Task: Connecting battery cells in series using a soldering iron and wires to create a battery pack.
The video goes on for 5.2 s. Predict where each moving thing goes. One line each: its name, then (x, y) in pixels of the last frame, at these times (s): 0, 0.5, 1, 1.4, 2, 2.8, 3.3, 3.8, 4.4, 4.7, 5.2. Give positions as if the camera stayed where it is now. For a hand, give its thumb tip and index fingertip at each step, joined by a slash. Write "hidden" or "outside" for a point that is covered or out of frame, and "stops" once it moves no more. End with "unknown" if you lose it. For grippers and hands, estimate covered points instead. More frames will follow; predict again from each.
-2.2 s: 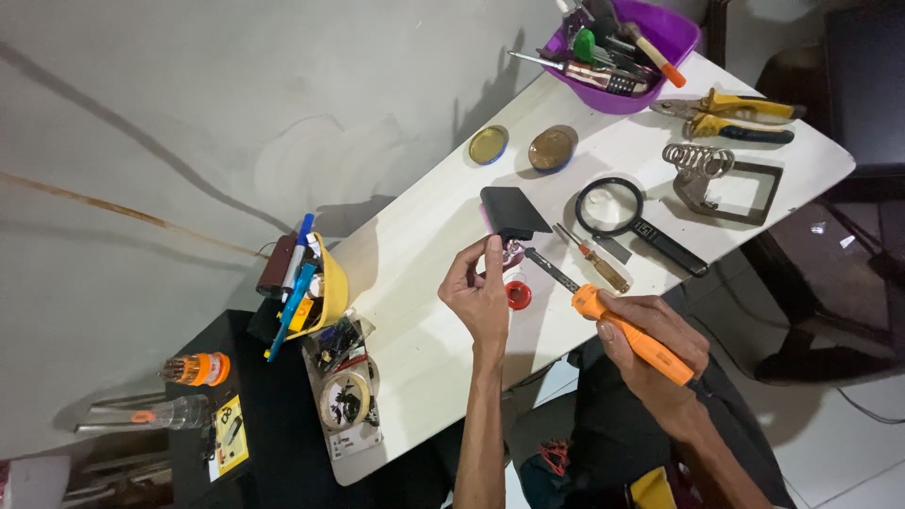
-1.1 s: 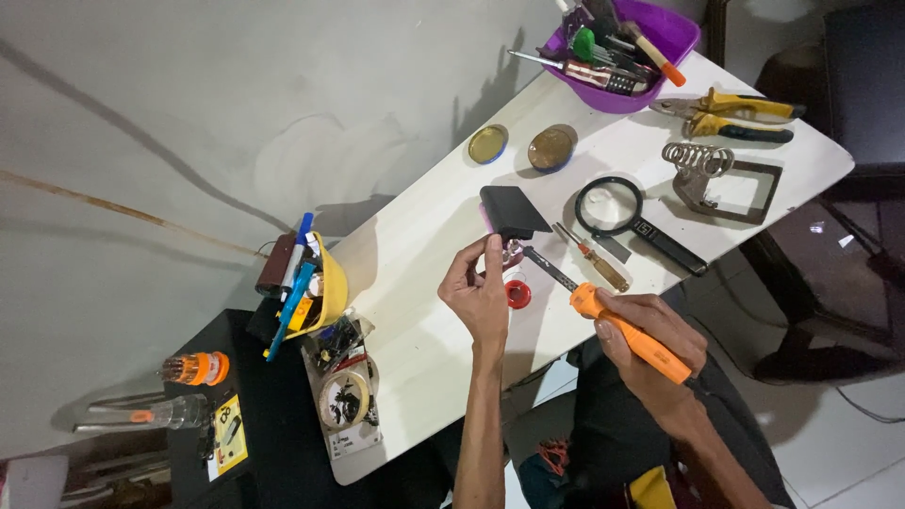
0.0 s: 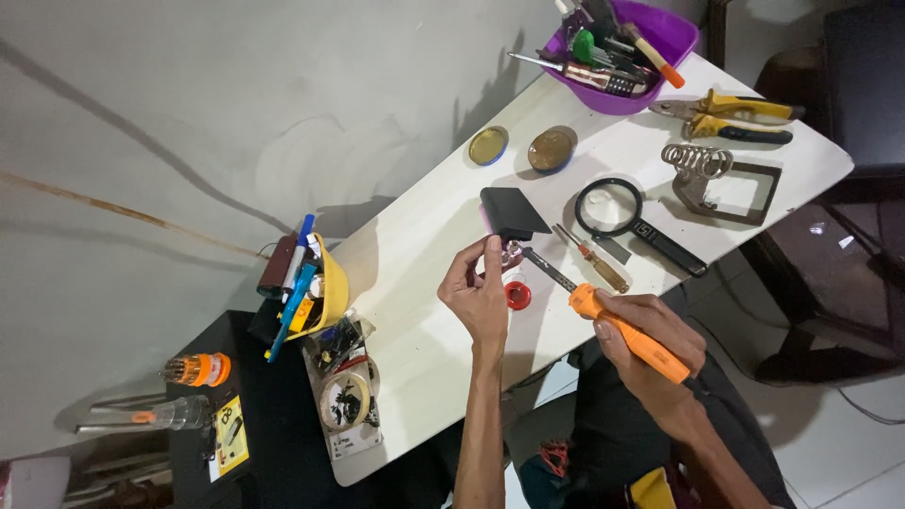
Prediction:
orange-handled soldering iron: (598, 308) (599, 310) (597, 309) (598, 309) (596, 311) (596, 309) (596, 310) (595, 312) (593, 311) (611, 292) (609, 295)
right hand: (594, 317)/(597, 299) (593, 319)/(597, 300) (596, 322)/(602, 299) (594, 318)/(596, 297) (591, 321)/(596, 301) (594, 320)/(596, 299) (593, 321)/(597, 299) (595, 323)/(599, 301) (592, 325)/(596, 303) (622, 290)/(611, 275) (604, 300)/(605, 278)

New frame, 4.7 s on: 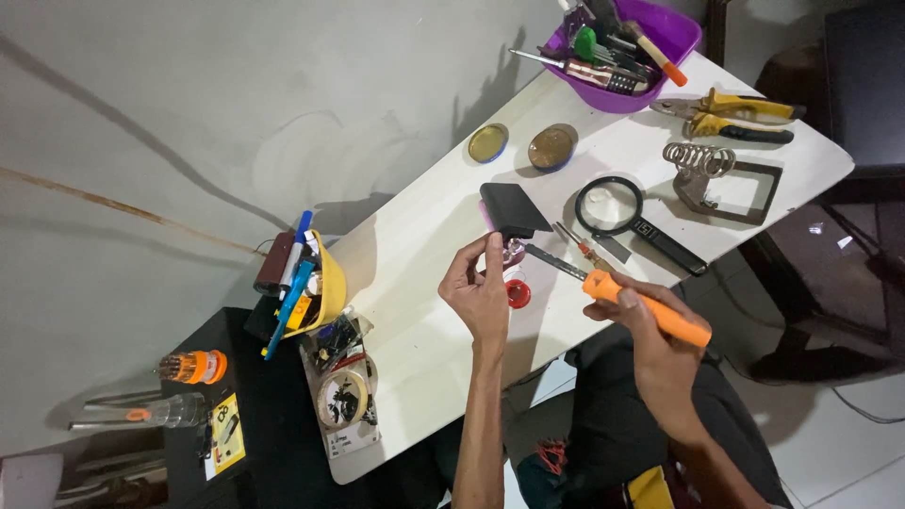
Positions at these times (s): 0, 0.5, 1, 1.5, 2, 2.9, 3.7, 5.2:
right hand: (624, 290)/(612, 275) (605, 300)/(607, 277) (604, 309)/(608, 288) (608, 306)/(608, 286) (606, 307)/(607, 289) (604, 309)/(607, 290) (603, 310)/(607, 289) (613, 317)/(615, 295)

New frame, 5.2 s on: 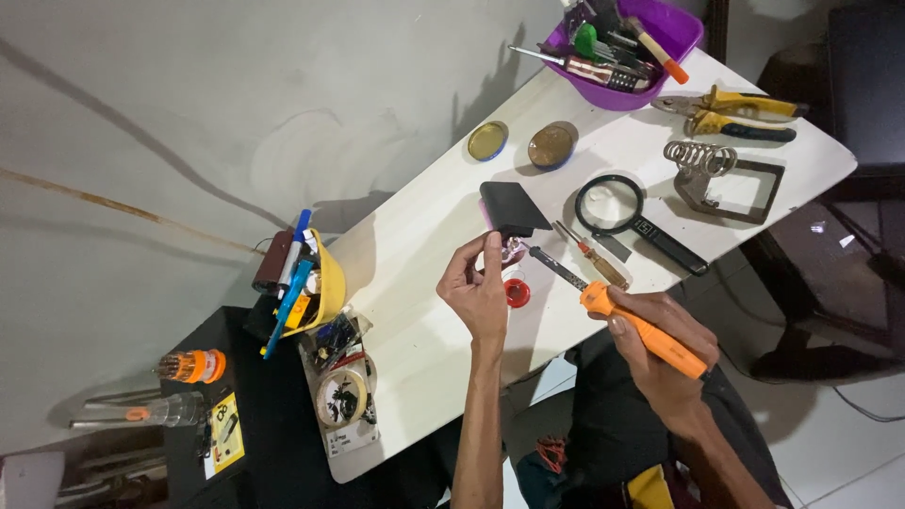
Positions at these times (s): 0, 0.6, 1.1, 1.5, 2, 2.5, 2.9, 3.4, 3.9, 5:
right hand: (613, 316)/(615, 295) (612, 316)/(616, 295) (611, 316)/(615, 294) (613, 317)/(617, 295) (608, 314)/(612, 292) (605, 312)/(605, 293) (601, 314)/(605, 293) (602, 310)/(602, 293) (605, 318)/(609, 295) (596, 329)/(602, 304)

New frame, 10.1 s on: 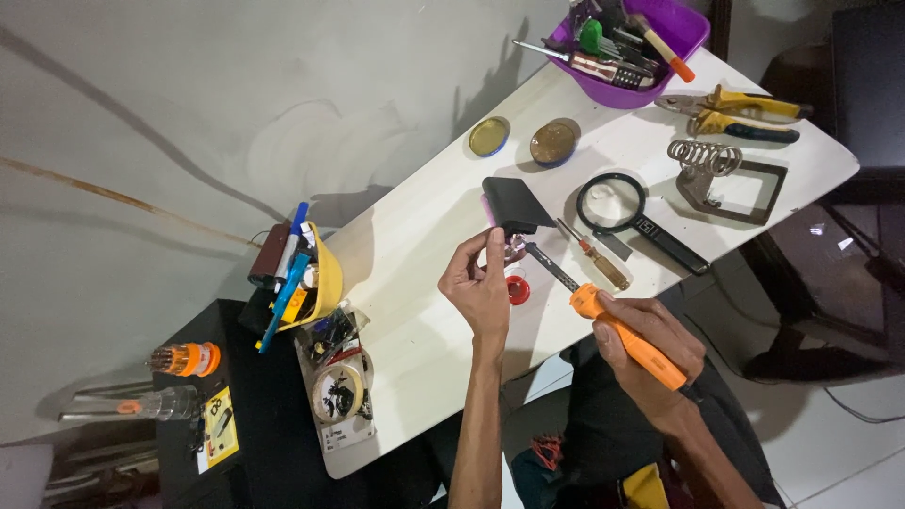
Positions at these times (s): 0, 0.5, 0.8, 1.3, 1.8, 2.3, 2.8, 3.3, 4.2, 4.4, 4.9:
right hand: (599, 321)/(606, 299) (601, 323)/(608, 300) (600, 322)/(605, 302) (600, 323)/(607, 300) (599, 323)/(605, 300) (594, 328)/(599, 302) (591, 333)/(593, 310) (592, 333)/(597, 301) (597, 328)/(601, 303) (587, 338)/(596, 312) (590, 338)/(594, 304)

